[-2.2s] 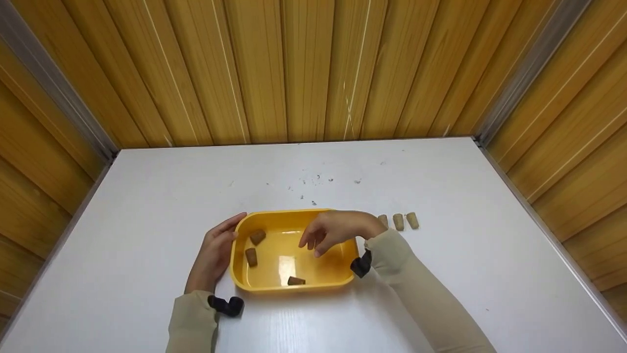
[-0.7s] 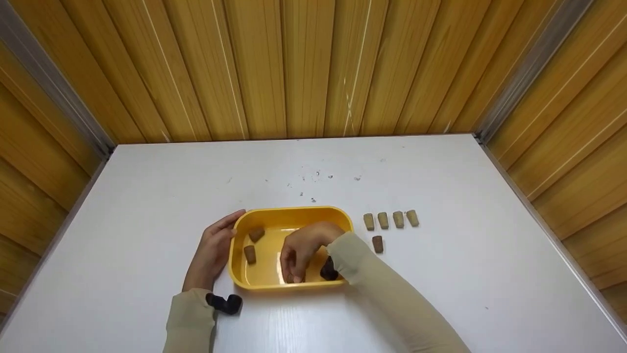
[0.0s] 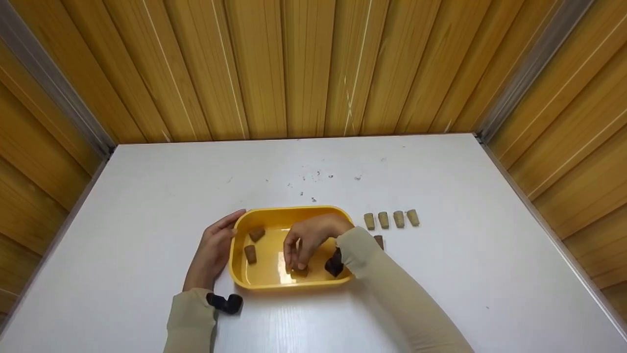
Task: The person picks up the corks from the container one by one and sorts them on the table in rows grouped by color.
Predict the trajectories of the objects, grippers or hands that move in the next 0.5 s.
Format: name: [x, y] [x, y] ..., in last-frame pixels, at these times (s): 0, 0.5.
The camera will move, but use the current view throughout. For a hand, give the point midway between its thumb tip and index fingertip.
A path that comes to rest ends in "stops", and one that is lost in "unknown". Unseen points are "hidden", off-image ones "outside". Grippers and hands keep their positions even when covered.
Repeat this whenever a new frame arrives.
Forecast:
dark brown cork: [297, 267] [299, 253]
right hand: [300, 271] [304, 256]

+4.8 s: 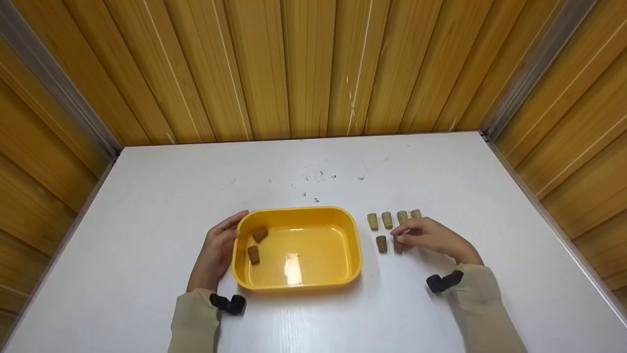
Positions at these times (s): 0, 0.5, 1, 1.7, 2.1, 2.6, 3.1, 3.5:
right hand: [400, 242] [399, 239] [399, 239] [400, 241] [400, 240] [400, 235] [387, 220] [362, 216]

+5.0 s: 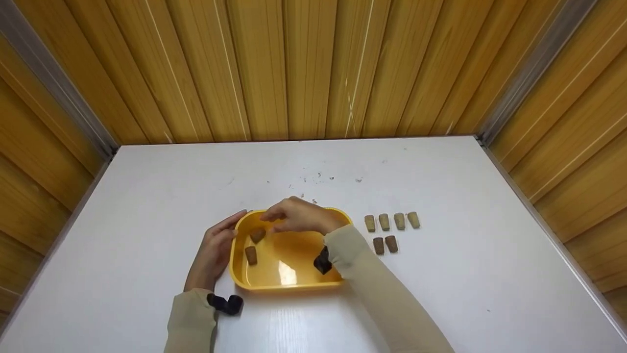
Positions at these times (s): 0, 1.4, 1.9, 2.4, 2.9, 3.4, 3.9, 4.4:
dark brown cork: [258, 235] [263, 242] [266, 243] [271, 247] [276, 248] [282, 240] [295, 226] [311, 217]
right hand: [271, 228] [268, 249] [271, 250] [276, 251] [280, 254] [289, 246] [299, 234] [316, 224]

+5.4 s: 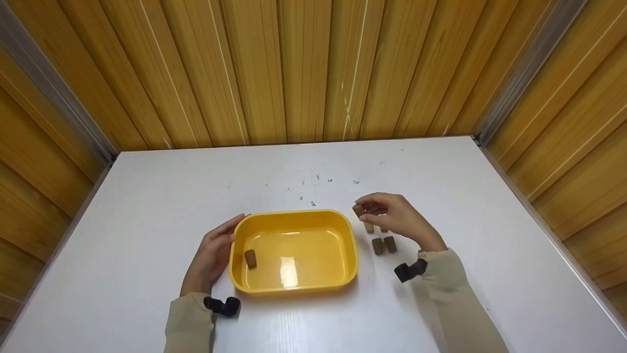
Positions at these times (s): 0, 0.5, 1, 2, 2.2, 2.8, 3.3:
dark brown cork: [359, 210] [383, 217] [398, 227] [406, 240] stops
right hand: [363, 215] [387, 222] [401, 229] [412, 243] [411, 243] [410, 241] [413, 238]

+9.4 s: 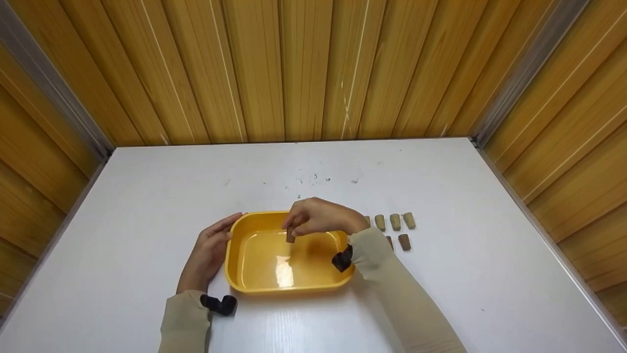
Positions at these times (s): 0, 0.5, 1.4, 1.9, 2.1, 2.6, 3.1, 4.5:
dark brown cork: [291, 235] [307, 229] [343, 219] [363, 220] [372, 221] [387, 225] [402, 232] [419, 241]
right hand: [294, 237] [309, 230] [346, 219] [367, 219] [375, 220] [391, 226] [406, 230] [422, 238]

